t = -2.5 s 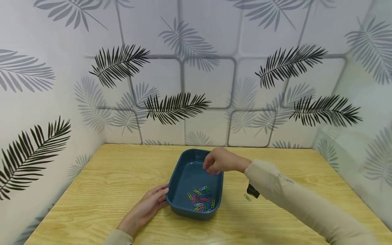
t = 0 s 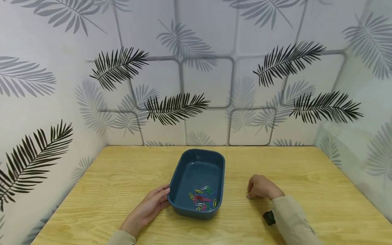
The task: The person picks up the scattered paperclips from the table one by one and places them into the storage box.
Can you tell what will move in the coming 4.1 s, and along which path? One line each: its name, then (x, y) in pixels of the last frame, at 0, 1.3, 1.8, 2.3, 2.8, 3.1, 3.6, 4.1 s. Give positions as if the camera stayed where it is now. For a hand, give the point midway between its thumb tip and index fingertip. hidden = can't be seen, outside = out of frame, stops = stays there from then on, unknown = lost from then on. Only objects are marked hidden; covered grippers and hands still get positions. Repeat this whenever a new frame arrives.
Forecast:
light green paperclip: hidden (243, 188) (234, 184) (225, 178) (213, 173) (206, 173) (201, 173) hidden
right hand: (245, 189) (240, 184) (231, 178) (224, 173) (212, 169) (207, 169) (202, 169) (199, 170)

